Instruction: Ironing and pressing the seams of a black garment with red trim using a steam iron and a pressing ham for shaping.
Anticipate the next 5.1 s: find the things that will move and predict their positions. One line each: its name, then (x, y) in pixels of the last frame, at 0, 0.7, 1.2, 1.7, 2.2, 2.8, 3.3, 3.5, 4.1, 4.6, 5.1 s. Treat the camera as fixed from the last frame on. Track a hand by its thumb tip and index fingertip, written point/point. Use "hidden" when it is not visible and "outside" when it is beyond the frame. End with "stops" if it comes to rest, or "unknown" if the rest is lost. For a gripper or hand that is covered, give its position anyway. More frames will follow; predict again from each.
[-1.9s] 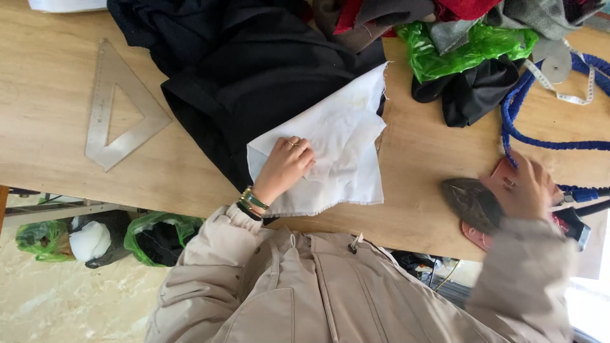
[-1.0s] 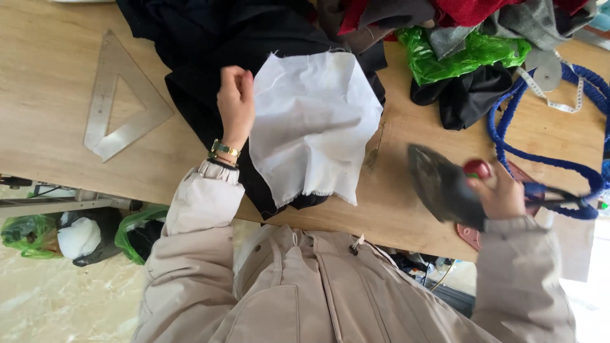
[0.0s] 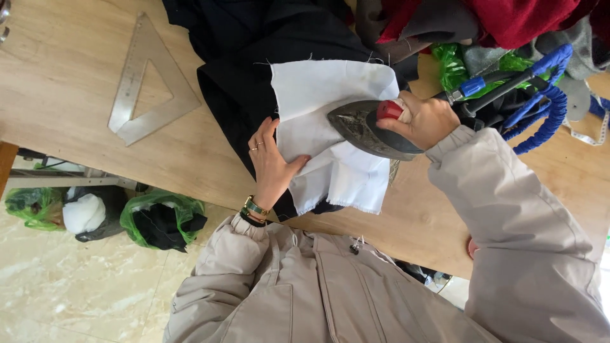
steam iron with red handle: (386, 129) (375, 130) (367, 131) (369, 130) (380, 132) (473, 207) (515, 229) (515, 230) (523, 236) stops
white pressing cloth: (332, 135) (332, 136) (332, 136) (332, 136) (332, 136) (337, 134) (190, 100) (124, 84) stops
black garment with red trim: (276, 62) (276, 62) (276, 62) (276, 62) (276, 62) (276, 62) (276, 62) (276, 62) (302, 102) (322, 95) (344, 92)
brown pressing ham: hidden hidden hidden hidden hidden hidden hidden hidden hidden (286, 137) (325, 161)
left hand: (306, 159)/(278, 120) (289, 145)/(266, 120) (271, 138)/(264, 120) (275, 139)/(265, 120) (280, 141)/(268, 122) (276, 121)/(272, 124) unknown
right hand: (380, 124)/(402, 107) (367, 138)/(389, 114) (362, 139)/(381, 112) (361, 139)/(379, 116) (369, 148)/(387, 122) (465, 205)/(479, 193) (518, 218)/(532, 215) (531, 208)/(528, 208) (380, 110)/(390, 109) (430, 103)/(445, 95) (373, 203)/(356, 212)

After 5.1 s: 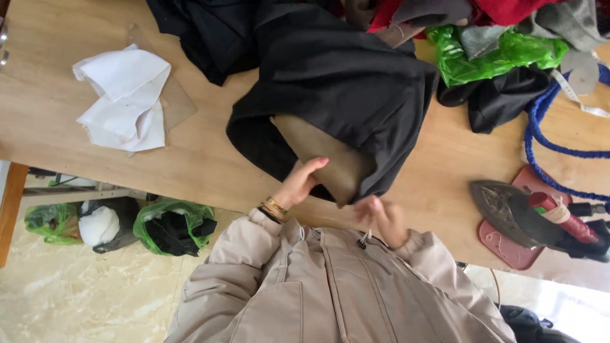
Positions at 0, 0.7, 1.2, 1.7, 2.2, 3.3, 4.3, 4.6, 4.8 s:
black garment with red trim: (334, 86) (357, 73) (356, 100) (355, 109) (381, 96) (356, 88) stops
brown pressing ham: (324, 157) (365, 156) (387, 182) (390, 203) (384, 190) (398, 197) stops
left hand: (326, 161)/(319, 149) (345, 169)/(342, 156) (362, 209)/(362, 210) (361, 101)/(353, 100) (438, 28)/(428, 34) (344, 161)/(352, 158) (372, 201)/(367, 162) (376, 183)/(369, 155) (375, 183)/(367, 159)
right hand: (374, 196)/(358, 207) (462, 116)/(451, 108) (404, 170)/(410, 163) (411, 190)/(415, 181) (421, 197)/(416, 180) (432, 162)/(435, 156) (418, 152)/(424, 129) (425, 130)/(423, 111) (433, 141)/(437, 122)

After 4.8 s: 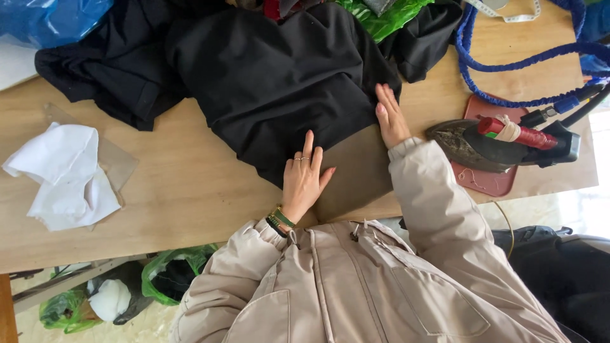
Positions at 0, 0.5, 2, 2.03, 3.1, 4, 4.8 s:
white pressing cloth: (63, 176) (63, 176) (236, 153) (271, 163) (350, 172) (349, 186) (322, 113)
black garment with red trim: (281, 84) (283, 88) (293, 77) stops
left hand: (335, 167)/(318, 148) (337, 189)/(317, 152) (223, 171)/(221, 159) (253, 184)/(255, 175) (311, 177)/(303, 189) (318, 154)/(318, 152) (308, 204)/(308, 196)
right hand: (378, 106)/(375, 86) (364, 137)/(376, 103) (357, 185)/(370, 141) (347, 200)/(360, 152) (389, 163)/(400, 159) (402, 169)/(410, 154) (411, 136)/(406, 117)

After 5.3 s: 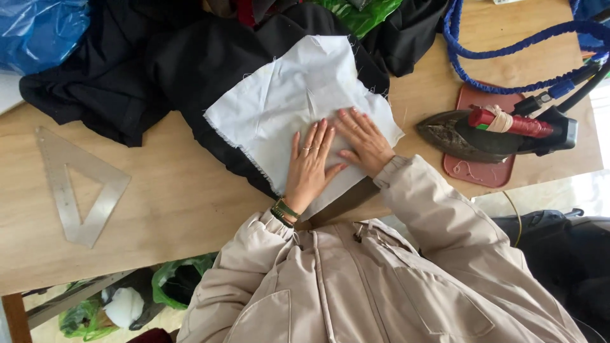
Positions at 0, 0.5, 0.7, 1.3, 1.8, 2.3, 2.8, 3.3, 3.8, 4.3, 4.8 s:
steam iron with red handle: (489, 133) (478, 136) (473, 135) (324, 139) (333, 129) (332, 132) (330, 132) (331, 132) (333, 133) (333, 133) (307, 150)
left hand: (345, 167)/(334, 128) (341, 171)/(332, 137) (335, 182)/(323, 149) (320, 202)/(312, 180) (319, 204)/(313, 181) (320, 204)/(313, 182) (326, 212)/(321, 194) (326, 209)/(321, 196) (321, 206)/(321, 197) stops
right hand: (337, 153)/(334, 121) (475, 137)/(493, 110) (470, 131)/(483, 116) (314, 158)/(334, 131) (330, 146)/(346, 112) (326, 151)/(342, 117) (325, 154)/(338, 118) (323, 154)/(337, 119) (324, 153)/(337, 120) (324, 154)/(338, 122) (294, 173)/(314, 142)

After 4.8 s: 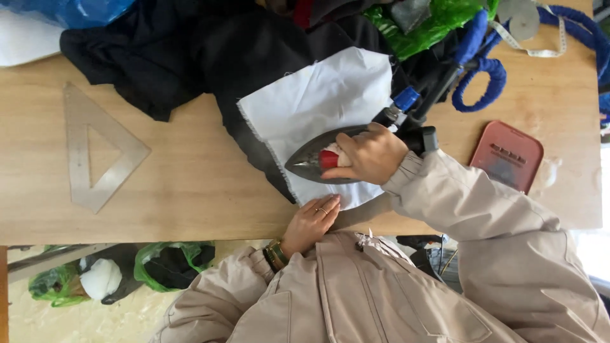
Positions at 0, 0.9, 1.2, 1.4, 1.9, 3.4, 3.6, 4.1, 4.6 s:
steam iron with red handle: (343, 155) (372, 150) (445, 180) (479, 188) (512, 184) (542, 192) stops
white pressing cloth: (317, 122) (317, 122) (332, 123) (329, 116) (115, 27) (134, 55) stops
black garment with red trim: (276, 65) (276, 65) (276, 65) (276, 65) (276, 65) (301, 88) (299, 86) (292, 83) (308, 91)
brown pressing ham: (367, 210) (367, 210) (367, 210) (367, 210) (367, 210) (401, 193) (402, 201) (414, 218) (488, 75)
left hand: (338, 210)/(339, 204) (337, 209)/(340, 203) (336, 203)/(336, 202) (320, 181)/(323, 179) (34, 58)/(42, 55) (303, 169)/(310, 152) (314, 151)/(318, 142) (226, 82)/(225, 68) (306, 148)/(301, 129)
right hand: (321, 175)/(346, 149) (364, 152)/(386, 129) (442, 176)/(454, 154) (478, 170)/(490, 153) (508, 165)/(535, 169) (401, 187)/(404, 173) (377, 195)/(380, 181) (419, 223)/(418, 208) (490, 98)/(476, 97)

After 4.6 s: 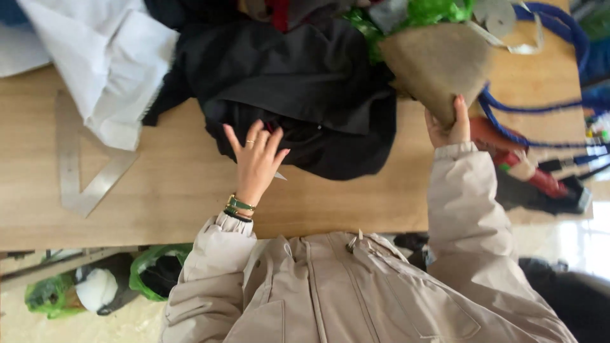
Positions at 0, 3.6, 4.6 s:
black garment with red trim: (291, 95) (199, 132) (167, 133)
brown pressing ham: (438, 65) hidden (411, 80)
left hand: (288, 149)/(281, 130) (53, 100)/outside (156, 226)/(161, 195)
right hand: (466, 94)/(454, 95) (333, 88)/(328, 90) (324, 123)/(309, 119)

